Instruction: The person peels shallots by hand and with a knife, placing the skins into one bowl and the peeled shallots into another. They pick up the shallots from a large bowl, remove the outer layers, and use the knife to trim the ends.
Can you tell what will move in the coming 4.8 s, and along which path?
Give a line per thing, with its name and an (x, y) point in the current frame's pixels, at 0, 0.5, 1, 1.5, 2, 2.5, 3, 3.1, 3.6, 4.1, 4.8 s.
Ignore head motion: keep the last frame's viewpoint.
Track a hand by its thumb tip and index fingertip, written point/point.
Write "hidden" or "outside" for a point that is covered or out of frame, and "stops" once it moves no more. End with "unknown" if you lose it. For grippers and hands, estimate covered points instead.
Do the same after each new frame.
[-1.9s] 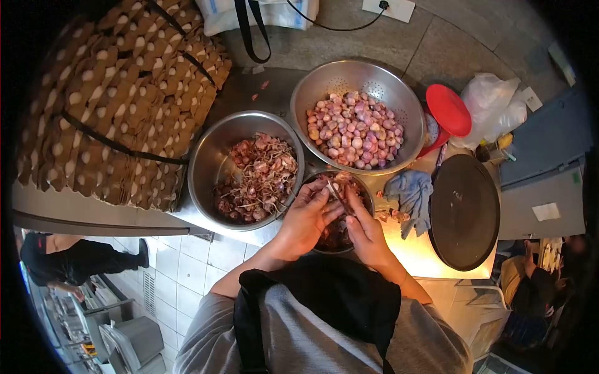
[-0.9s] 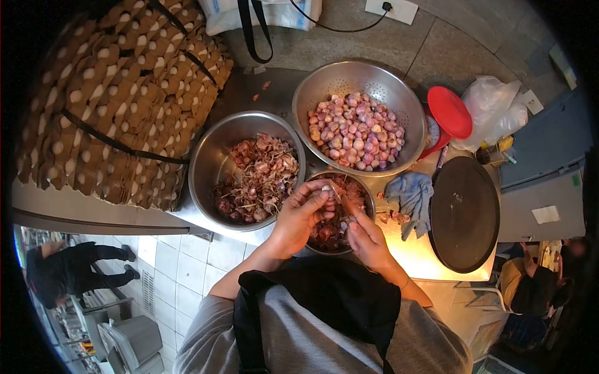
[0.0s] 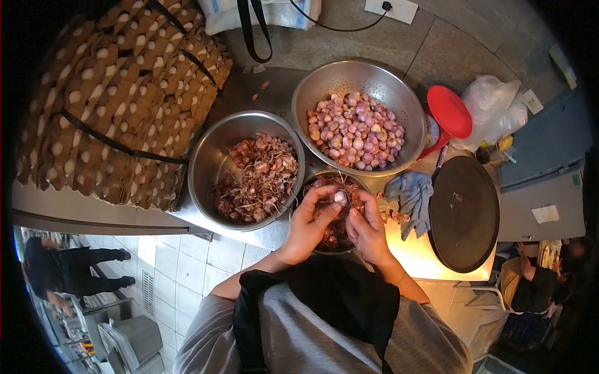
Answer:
small kitchen knife: (348, 194) (354, 191) (357, 189) (339, 196) (344, 196) (349, 195) (357, 190) (356, 190) (410, 215) (360, 221) (350, 226)
small purple shallot: (340, 198) (338, 197) (331, 196) (331, 196) (330, 195) (334, 196) (339, 199) (343, 205) (342, 203) (341, 209) (332, 218)
small pink shallot: hidden hidden hidden hidden hidden hidden (350, 191) (348, 191) (399, 214) (385, 208) (385, 208)
left hand: (340, 206)/(338, 193) (336, 203)/(341, 189) (330, 200)/(336, 185) (332, 201)/(328, 190) (331, 200)/(326, 191) (329, 200)/(329, 193) (334, 196)/(344, 186) (339, 204)/(349, 195) (341, 202)/(341, 194) (342, 210)/(348, 197) (341, 225)/(344, 206)
right hand: (352, 210)/(352, 192) (366, 202)/(355, 199) (362, 203)/(359, 186) (349, 219)/(351, 193) (356, 223)/(349, 199) (356, 215)/(354, 192) (364, 207)/(358, 187) (364, 208)/(357, 187) (413, 222)/(408, 211) (369, 239)/(369, 207) (359, 244)/(357, 215)

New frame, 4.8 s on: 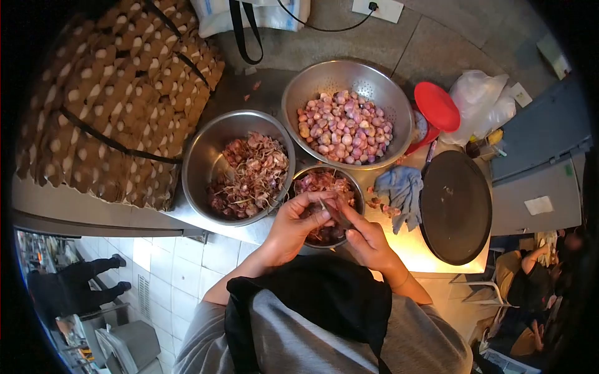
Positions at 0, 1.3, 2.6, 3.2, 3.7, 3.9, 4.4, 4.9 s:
small kitchen knife: (337, 215) (351, 219) (332, 204) (336, 201) (348, 188) (345, 194) (326, 205) (348, 198)
small purple shallot: (319, 208) (328, 207) (315, 195) (320, 196) (328, 192) (324, 190) (310, 200) (329, 200)
left hand: (328, 214)/(330, 196) (339, 207)/(342, 193) (319, 198)/(324, 186) (329, 198)/(326, 179) (326, 200)/(318, 175) (324, 199)/(313, 174) (325, 209)/(311, 180) (325, 205)/(318, 181)
right hand: (347, 232)/(343, 204) (357, 239)/(361, 207) (338, 221)/(340, 192) (343, 225)/(342, 196) (355, 205)/(346, 187) (350, 211)/(348, 184) (340, 225)/(338, 198) (354, 219)/(345, 196)

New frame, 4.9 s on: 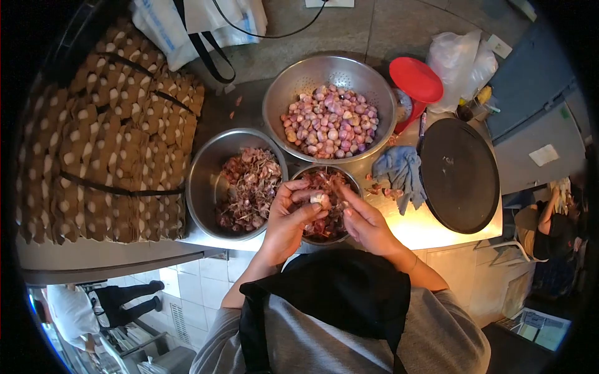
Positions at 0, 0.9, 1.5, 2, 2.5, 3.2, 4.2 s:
small kitchen knife: (338, 194) (323, 200) (343, 192) (409, 224) (432, 239) (391, 217) (331, 218)
small purple shallot: (319, 200) (311, 200) (312, 185) hidden hidden hidden hidden
small pink shallot: (374, 188) (374, 188) (374, 188) hidden hidden (331, 200) (317, 215)
left hand: (315, 205)/(305, 184) (320, 204)/(316, 191) (308, 190)/(306, 174) (398, 175)/(401, 169) (382, 191)/(387, 181) (349, 208)/(349, 197) (317, 215)/(314, 214)
right hand: (347, 213)/(335, 192) (339, 220)/(331, 196) (350, 205)/(341, 184) (417, 232)/(403, 216) (435, 254)/(428, 234) (400, 226)/(387, 208) (348, 236)/(339, 213)

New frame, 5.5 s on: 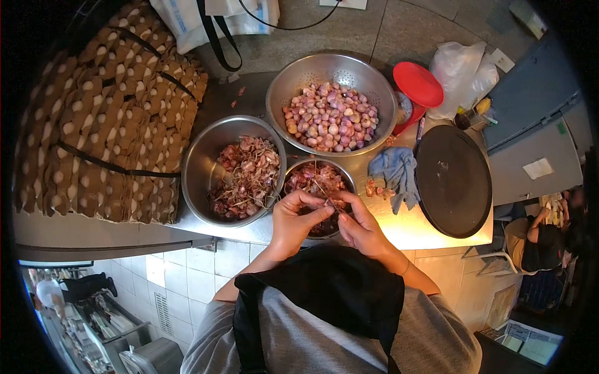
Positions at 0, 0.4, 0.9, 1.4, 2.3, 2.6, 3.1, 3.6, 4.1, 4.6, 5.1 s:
small kitchen knife: (331, 203) (337, 199) (337, 190) (346, 179) (331, 188) (338, 184) (336, 187) (355, 187) (328, 196) (315, 204) (314, 204)
small pink shallot: (328, 203) (326, 199) (329, 192) (326, 194) (316, 189) (318, 183) (311, 189) (295, 168) hidden hidden hidden
left hand: (328, 210)/(320, 205) (325, 206)/(319, 199) (318, 196)/(322, 185) (318, 196)/(322, 184) (321, 196)/(314, 184) (313, 186)/(315, 177) (305, 178)/(313, 171) (304, 169)/(306, 161) (235, 131)/(238, 125) (234, 167)/(236, 156) (225, 158)/(227, 148)
right hand: (341, 217)/(333, 196) (344, 211)/(335, 192) (349, 205)/(337, 189) (353, 197)/(342, 182) (343, 203)/(333, 185) (346, 198)/(336, 182) (344, 201)/(333, 184) (365, 198)/(352, 186) (335, 216)/(331, 195) (321, 222)/(319, 199) (321, 220)/(317, 198)

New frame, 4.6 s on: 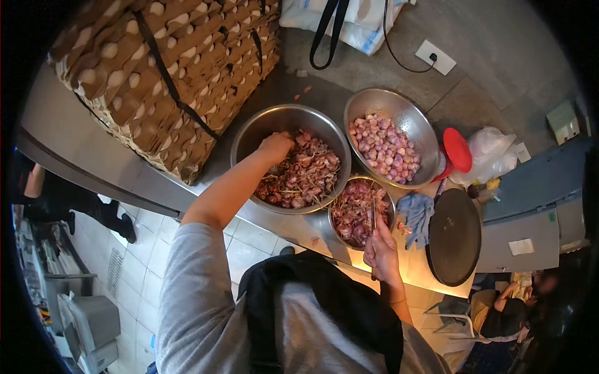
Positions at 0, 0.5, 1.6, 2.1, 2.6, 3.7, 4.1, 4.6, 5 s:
small kitchen knife: (373, 217) (371, 217) (391, 217) (402, 218) (397, 200) (381, 206) (398, 200) (406, 193) (390, 203)
reddish shallot: hidden hidden (363, 184) (375, 208) (379, 207) (377, 210) (386, 209) (386, 213) (373, 200)
left hand: (285, 155)/(291, 146) (279, 143)/(284, 134) (373, 193)/(364, 171) (385, 215)/(372, 196) (385, 211)/(376, 193) (380, 216)/(377, 202) (385, 212)/(381, 197) (384, 213)/(386, 202) (374, 203)/(372, 189)
right hand: (376, 233)/(376, 214) (375, 232)/(374, 212) (397, 226)/(390, 201) (408, 229)/(398, 209) (401, 213)/(397, 199) (385, 223)/(383, 207) (406, 211)/(402, 211) (411, 208)/(405, 203) (395, 224)/(389, 204)

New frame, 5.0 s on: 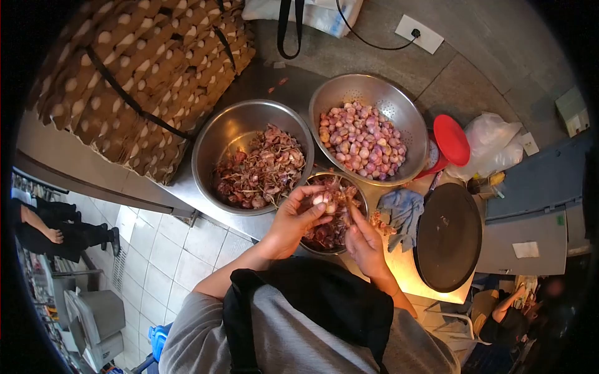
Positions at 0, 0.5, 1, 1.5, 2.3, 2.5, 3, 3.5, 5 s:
small kitchen knife: (347, 206) (334, 206) (358, 201) (350, 211) (363, 214) (368, 212) (396, 217) (353, 229) (343, 217)
reddish shallot: (324, 203) (323, 206) (330, 203) (333, 212) (343, 224) (343, 221) (331, 208) (340, 215) (332, 216)
dark red shallot bulb: hidden hidden hidden hidden hidden (357, 227) (381, 221) (379, 234) (379, 234)
left hand: (323, 206)/(324, 189) (327, 212)/(321, 198) (326, 207)/(328, 195) (337, 221)/(334, 200) (346, 231)/(345, 215) (341, 225)/(346, 212) (328, 207)/(329, 201) (335, 213)/(334, 207) (332, 216)/(333, 204)
right hand: (351, 230)/(348, 206) (341, 228)/(344, 202) (362, 219)/(360, 197) (363, 225)/(347, 204) (373, 220)/(352, 212) (378, 219)/(359, 218) (399, 223)/(391, 222) (357, 248)/(354, 224) (351, 234)/(347, 212)

